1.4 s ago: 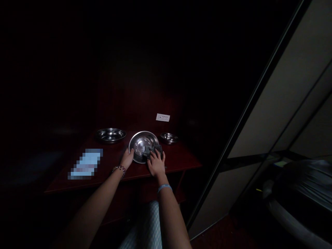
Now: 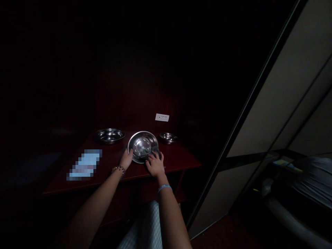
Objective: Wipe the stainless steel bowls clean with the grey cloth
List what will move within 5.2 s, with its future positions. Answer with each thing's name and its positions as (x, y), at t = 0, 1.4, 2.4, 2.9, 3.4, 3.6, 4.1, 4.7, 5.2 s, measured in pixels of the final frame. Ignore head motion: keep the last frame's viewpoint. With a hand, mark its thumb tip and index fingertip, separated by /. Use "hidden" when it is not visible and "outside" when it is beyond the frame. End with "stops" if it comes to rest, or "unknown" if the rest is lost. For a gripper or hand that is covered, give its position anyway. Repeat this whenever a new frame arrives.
right hand: (146, 160)/(144, 158) (146, 160)/(144, 159) (145, 160)/(144, 159) (145, 160)/(144, 160) (150, 158)/(149, 151) (149, 159)/(147, 154) (147, 160)/(145, 158) stops

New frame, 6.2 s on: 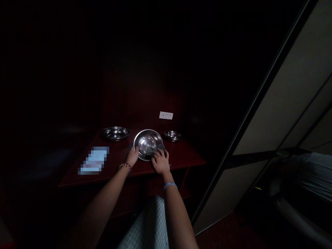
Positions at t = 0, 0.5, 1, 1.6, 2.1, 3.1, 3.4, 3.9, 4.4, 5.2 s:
grey cloth: (156, 151) (156, 151) (156, 151) (156, 151) (157, 150) (156, 151) (156, 151) (157, 150) (157, 150) (149, 154)
right hand: (152, 157)/(150, 155) (152, 157)/(150, 155) (152, 157)/(150, 156) (152, 157)/(150, 156) (152, 157)/(150, 155) (152, 157)/(150, 156) (152, 157)/(150, 156) (152, 157)/(150, 155) (152, 157)/(150, 156) (146, 160)/(145, 157)

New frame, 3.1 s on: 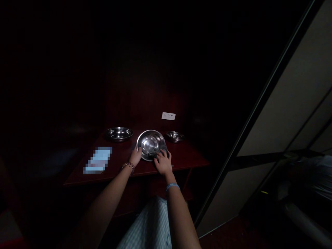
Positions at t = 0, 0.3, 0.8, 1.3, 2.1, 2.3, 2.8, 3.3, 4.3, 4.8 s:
grey cloth: (159, 151) (158, 151) (160, 151) (159, 150) (152, 154) (146, 149) (157, 142) (156, 158) (165, 139) (162, 142)
right hand: (154, 157)/(152, 156) (154, 157)/(152, 156) (154, 157)/(153, 155) (154, 157)/(153, 156) (148, 160)/(147, 158) (142, 154)/(141, 151) (156, 149)/(153, 142) (151, 162)/(149, 159) (164, 144)/(163, 139) (164, 145)/(161, 142)

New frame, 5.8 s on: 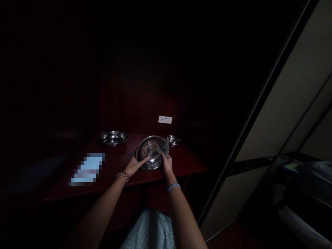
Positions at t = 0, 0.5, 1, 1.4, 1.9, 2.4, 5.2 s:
large stainless steel bowl: (150, 152) (156, 148) (154, 149) (152, 151) (151, 150) (150, 151) (147, 153)
grey cloth: (163, 149) (166, 152) (162, 154) (161, 156) (161, 156) (161, 155) (157, 160)
left hand: (149, 155)/(145, 148) (153, 166)/(148, 153) (147, 161)/(149, 158) (144, 158)/(146, 161) (140, 155)/(141, 157) (140, 149)/(141, 149) unknown
right hand: (161, 152)/(160, 152) (162, 151)/(161, 151) (159, 152)/(159, 152) (158, 153)/(157, 154) (158, 154)/(157, 155) (158, 154)/(157, 154) (156, 157)/(154, 162)

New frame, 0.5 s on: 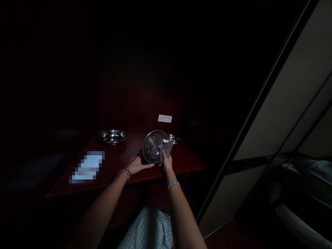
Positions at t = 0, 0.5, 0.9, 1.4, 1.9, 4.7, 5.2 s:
large stainless steel bowl: (156, 147) (153, 148) (152, 150) (150, 149) (150, 150) (147, 152) (147, 152)
grey cloth: (165, 151) (162, 153) (161, 154) (160, 154) (161, 154) (156, 159) (158, 157)
left hand: (152, 164)/(148, 152) (147, 159)/(148, 156) (143, 157)/(145, 159) (140, 153)/(141, 156) (140, 148)/(141, 148) unknown
right hand: (162, 150)/(161, 150) (158, 151)/(158, 150) (158, 152)/(157, 152) (158, 153)/(157, 154) (158, 153)/(157, 153) (156, 156)/(154, 160) (157, 155)/(155, 158)

